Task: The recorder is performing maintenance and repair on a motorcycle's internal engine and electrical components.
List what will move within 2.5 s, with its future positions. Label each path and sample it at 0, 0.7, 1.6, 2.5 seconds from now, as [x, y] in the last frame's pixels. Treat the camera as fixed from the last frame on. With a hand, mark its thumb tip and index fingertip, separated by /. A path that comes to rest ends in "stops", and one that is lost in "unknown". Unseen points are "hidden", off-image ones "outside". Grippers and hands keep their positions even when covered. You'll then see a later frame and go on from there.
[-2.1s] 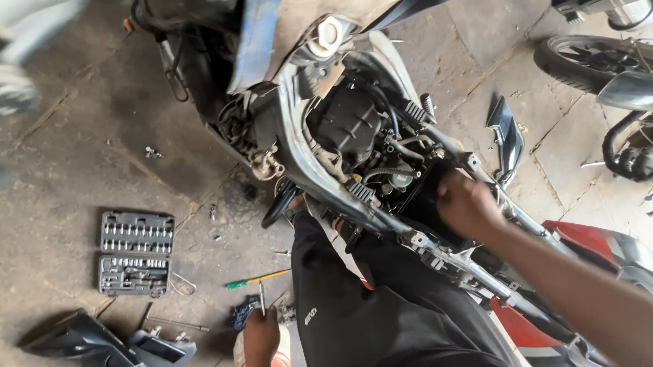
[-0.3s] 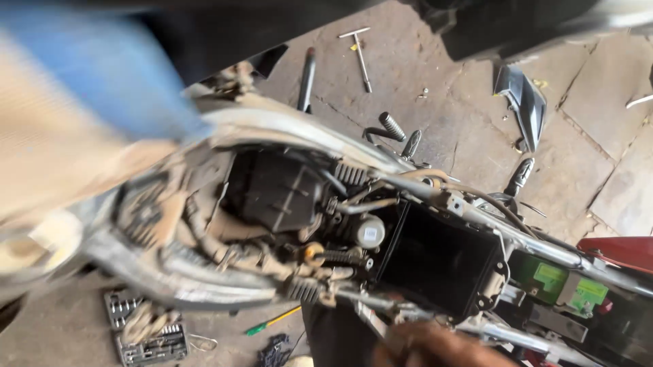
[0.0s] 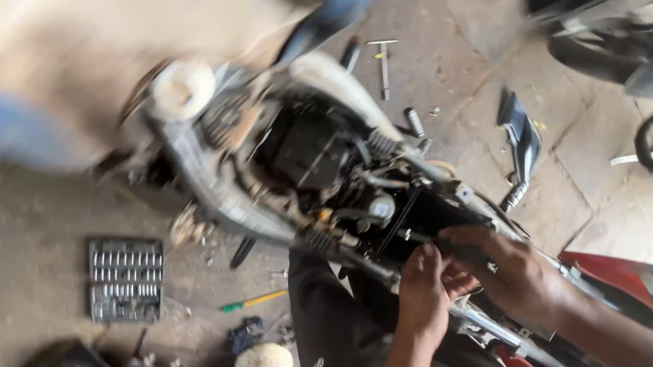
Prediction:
left hand: [431, 250]/[447, 254] [449, 282]/[461, 276] [365, 295]/[358, 282] [373, 277]/[386, 274]
right hand: [464, 272]/[453, 236] [406, 263]/[388, 237] [384, 274]/[417, 260] [390, 229]/[403, 255]

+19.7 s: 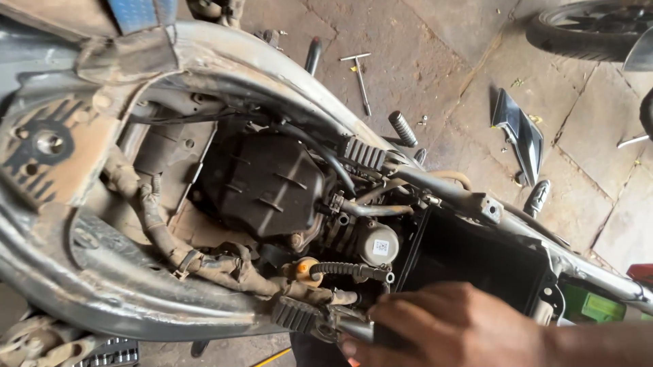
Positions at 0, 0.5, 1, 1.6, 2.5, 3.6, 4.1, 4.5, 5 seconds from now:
right hand: outside/[353, 334] outside/[346, 339] [409, 347]/[357, 335] [411, 334]/[362, 330] [412, 339]/[362, 347] [410, 326]/[354, 343] [407, 338]/[356, 353] [410, 324]/[355, 335] [410, 321]/[354, 337]

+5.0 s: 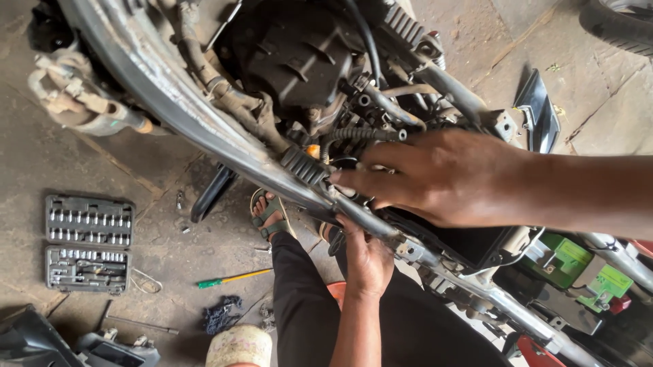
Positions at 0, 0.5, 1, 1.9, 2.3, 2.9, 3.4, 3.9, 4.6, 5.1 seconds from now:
left hand: [338, 219]/[377, 191] [337, 223]/[375, 193] [341, 216]/[379, 190] [342, 206]/[335, 219] [360, 170]/[351, 161] [356, 165]/[333, 167] [341, 176]/[332, 165] [361, 166]/[344, 182] [361, 153]/[356, 153] [370, 137]/[349, 174]
right hand: [396, 187]/[338, 182] [394, 196]/[354, 180] [385, 199]/[355, 175] [357, 181]/[358, 144] [360, 174]/[345, 166] [353, 149]/[325, 147] [353, 153]/[327, 151] [400, 128]/[388, 127] [340, 72]/[352, 133] [337, 72]/[346, 138]

